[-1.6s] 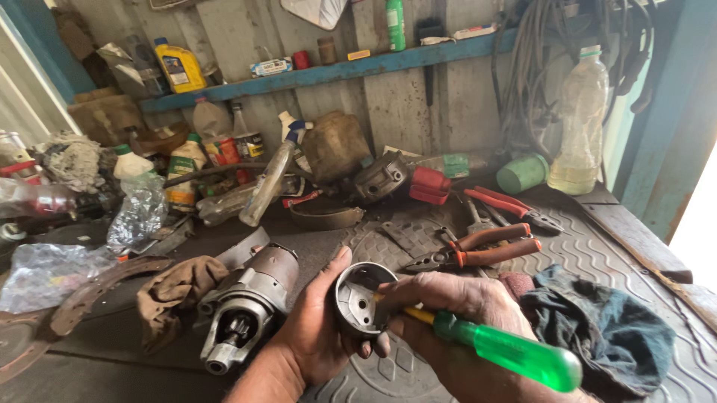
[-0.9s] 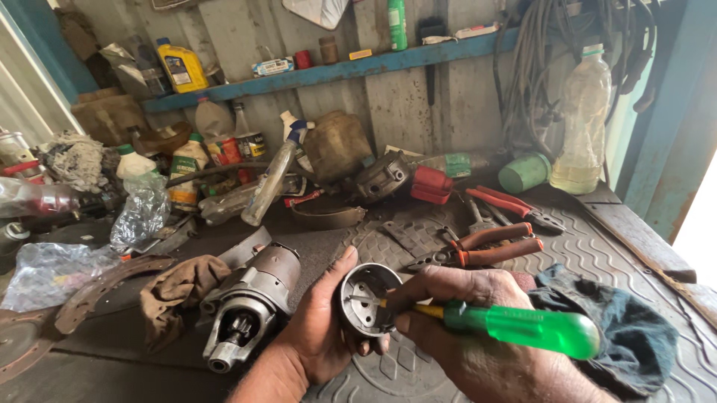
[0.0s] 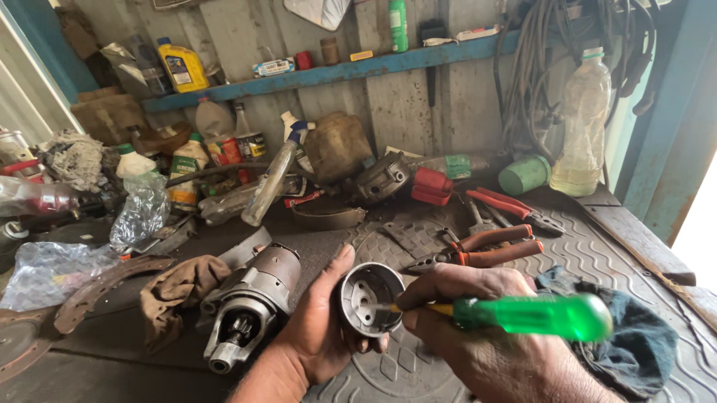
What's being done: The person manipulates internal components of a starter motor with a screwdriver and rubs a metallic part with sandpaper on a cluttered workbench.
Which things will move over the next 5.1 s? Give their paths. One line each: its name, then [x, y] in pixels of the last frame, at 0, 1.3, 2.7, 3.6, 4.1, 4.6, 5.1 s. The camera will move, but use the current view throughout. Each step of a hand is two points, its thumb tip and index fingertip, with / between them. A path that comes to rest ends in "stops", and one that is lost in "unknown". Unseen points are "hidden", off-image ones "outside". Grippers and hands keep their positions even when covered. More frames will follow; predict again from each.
round metal starter motor end cover: [371, 299] [369, 299] [369, 286] [369, 289] [378, 284] [392, 286] [394, 291]
green-handled screwdriver with yellow shaft: [504, 315] [493, 327] [499, 333] [490, 344] [628, 239] [609, 266] [613, 265]
left hand: [343, 247]/[392, 287] [347, 252]/[397, 272] [328, 245]/[384, 274] [335, 241]/[382, 281] [394, 303]/[383, 259] [408, 321]/[398, 268] [413, 322]/[388, 267]
right hand: [413, 325]/[407, 312] [398, 337]/[395, 320] [404, 329]/[400, 307] [390, 336]/[384, 309] [520, 228]/[501, 223] [495, 253]/[493, 240] [503, 249]/[505, 240]

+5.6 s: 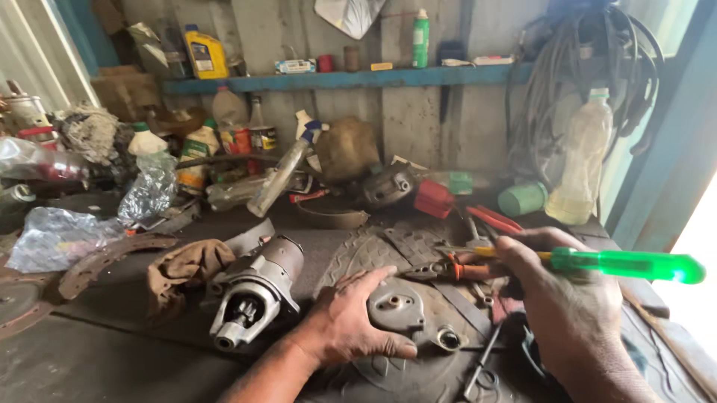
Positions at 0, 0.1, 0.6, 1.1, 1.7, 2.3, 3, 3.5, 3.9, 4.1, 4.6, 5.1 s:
round metal starter motor end cover: [395, 308] [397, 310] [396, 318] [398, 324] [395, 324] [396, 336] [384, 333] [383, 331] [384, 328] [393, 318] [392, 319] [397, 338]
green-handled screwdriver with yellow shaft: [592, 262] [591, 260] [496, 251] [444, 269] [396, 296] stops
reddish-brown piece of sandpaper: [506, 307] [506, 307] [506, 307] hidden hidden [512, 259] hidden hidden [395, 332] [408, 328] [435, 320] [459, 313]
left hand: [409, 355]/[389, 268] [404, 357]/[392, 268] [395, 364]/[400, 285] [398, 367]/[403, 292] [400, 368]/[391, 300] [396, 385]/[397, 304] [399, 377]/[398, 313] [401, 369]/[396, 312] [403, 376]/[398, 309] [398, 366]/[389, 302] [395, 365]/[389, 300] [404, 383]/[406, 315]
right hand: [509, 254]/[507, 255] [516, 241]/[508, 241] [493, 266]/[491, 258] [476, 276]/[460, 255] [488, 317]/[507, 312] [518, 246]/[509, 235] [400, 364]/[386, 318] [390, 370]/[378, 321] [405, 361]/[389, 312] [446, 329]/[441, 309] [450, 322]/[452, 317] [455, 305]/[454, 286]

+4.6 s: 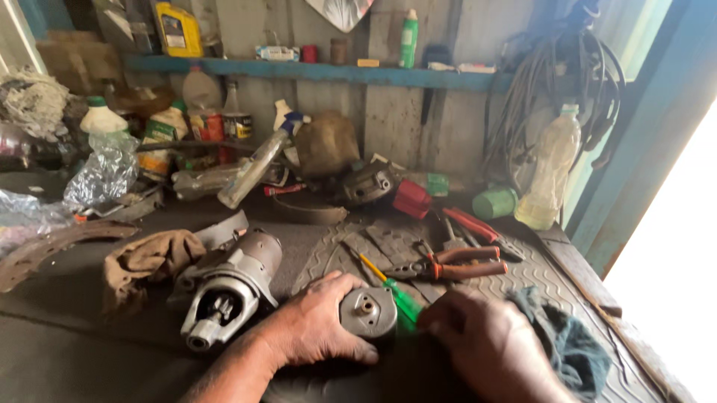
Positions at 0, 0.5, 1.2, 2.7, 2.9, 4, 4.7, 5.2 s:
round metal starter motor end cover: [369, 313] [376, 332] [376, 334] [384, 334] [391, 334] [385, 333] [383, 337] [389, 340]
reddish-brown piece of sandpaper: [415, 315] [438, 308] [424, 323] [409, 304] [421, 323] [407, 315] [413, 329] [417, 341]
left hand: [370, 361]/[365, 294] [383, 379]/[385, 309] [393, 382]/[395, 296] [377, 373]/[383, 283] [377, 377]/[380, 282] [383, 384]/[385, 317] [378, 388]/[392, 301] [387, 388]/[389, 302]
right hand: [428, 317]/[429, 312] [433, 300]/[431, 282] [416, 327]/[416, 307] [401, 299]/[409, 278] [404, 325]/[409, 299] [401, 309]/[407, 301] [421, 321]/[417, 303] [407, 322]/[410, 322]

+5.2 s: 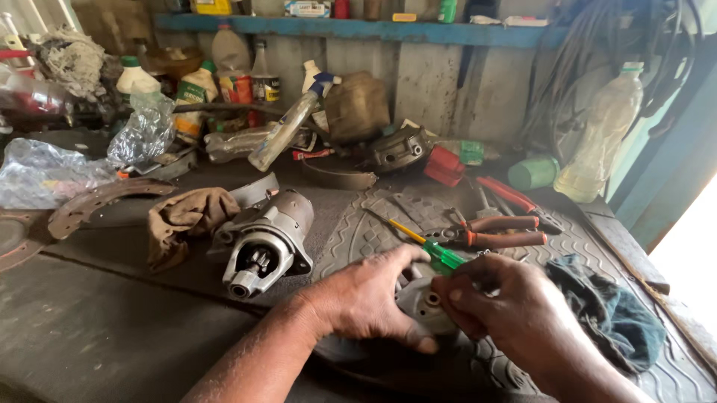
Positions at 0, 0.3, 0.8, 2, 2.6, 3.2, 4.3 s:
reddish-brown piece of sandpaper: [455, 308] [443, 283] [450, 299] [449, 298] [441, 282] [450, 298] [437, 282]
left hand: [425, 351]/[426, 269] [432, 355]/[422, 241] [413, 341]/[420, 231] [416, 342]/[425, 230] [418, 356]/[432, 240] stops
right hand: [445, 289]/[448, 289] [437, 269]/[449, 273] [447, 292]/[461, 294] [446, 289]/[456, 291] [436, 270]/[454, 262] [449, 293]/[466, 298] [431, 268]/[445, 259]

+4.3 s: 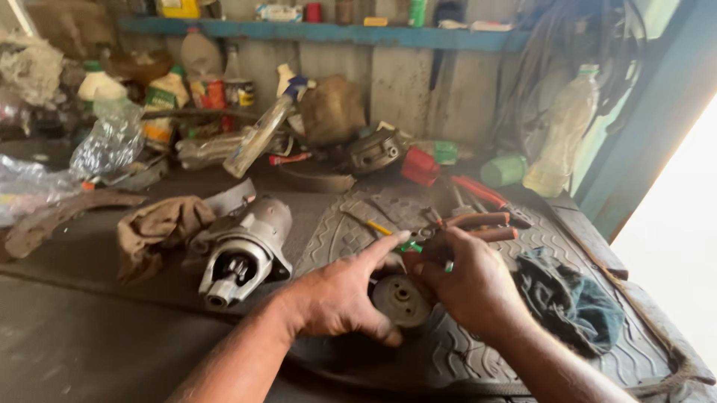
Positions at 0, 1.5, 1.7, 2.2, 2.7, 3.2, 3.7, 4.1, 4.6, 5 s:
round metal starter motor end cover: [401, 300] [409, 299] [401, 304] [409, 301] [409, 304] [410, 301] [419, 298] [417, 294] [415, 299] [415, 303]
reddish-brown piece of sandpaper: [417, 272] [431, 282] [411, 296] [426, 284] [425, 275] [429, 269] [444, 270] [438, 276] [429, 277] [439, 298]
left hand: [396, 345]/[409, 231] [392, 342]/[396, 227] [393, 341]/[398, 228] [393, 340]/[403, 236] [398, 340]/[409, 236] [398, 338]/[409, 240] [402, 336]/[422, 278] [401, 332]/[415, 277] [397, 334]/[414, 277] [388, 321]/[401, 286]
right hand: [411, 258]/[425, 249] [425, 264]/[427, 269] [408, 281]/[422, 279] [416, 271]/[436, 277] [422, 261]/[433, 249] [424, 259]/[448, 262] [445, 270]/[463, 263] [438, 272]/[460, 273] [427, 267]/[444, 261] [422, 276]/[454, 298]

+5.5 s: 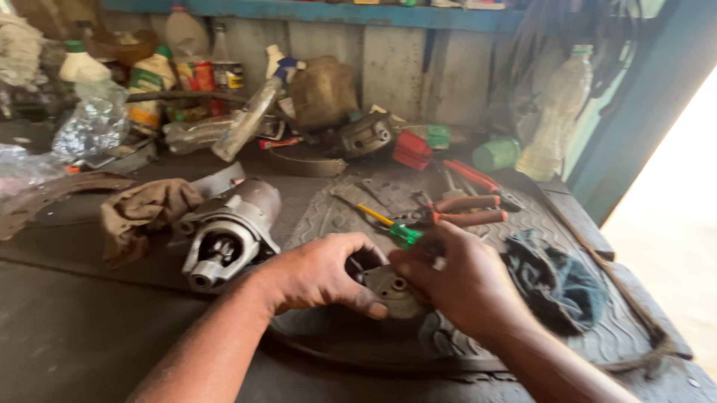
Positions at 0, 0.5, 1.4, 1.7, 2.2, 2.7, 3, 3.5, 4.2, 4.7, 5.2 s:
round metal starter motor end cover: [397, 291] [398, 292] [400, 293] [389, 279] [396, 274] [392, 270] [391, 267] [389, 263] [388, 274] stops
reddish-brown piece of sandpaper: [408, 274] [411, 274] [480, 227] [481, 237] [444, 269] [424, 271] [420, 273] [427, 265] [416, 263] [411, 268] [406, 261]
left hand: [379, 317]/[381, 272] [379, 316]/[382, 228] [387, 338]/[422, 258] [387, 327]/[393, 244] [395, 320]/[405, 225] [395, 315]/[390, 253] [403, 306]/[377, 249] [405, 308]/[375, 241] [400, 321]/[388, 251] [404, 317]/[379, 253] [404, 323]/[373, 252]
right hand: [392, 264]/[418, 259] [401, 266]/[420, 250] [484, 197]/[484, 182] [485, 221]/[462, 211] [444, 249]/[451, 226] [419, 267]/[421, 261] [417, 279]/[419, 256] [435, 249]/[418, 249] [406, 265]/[412, 248] [408, 283]/[411, 267] [408, 273]/[410, 252]

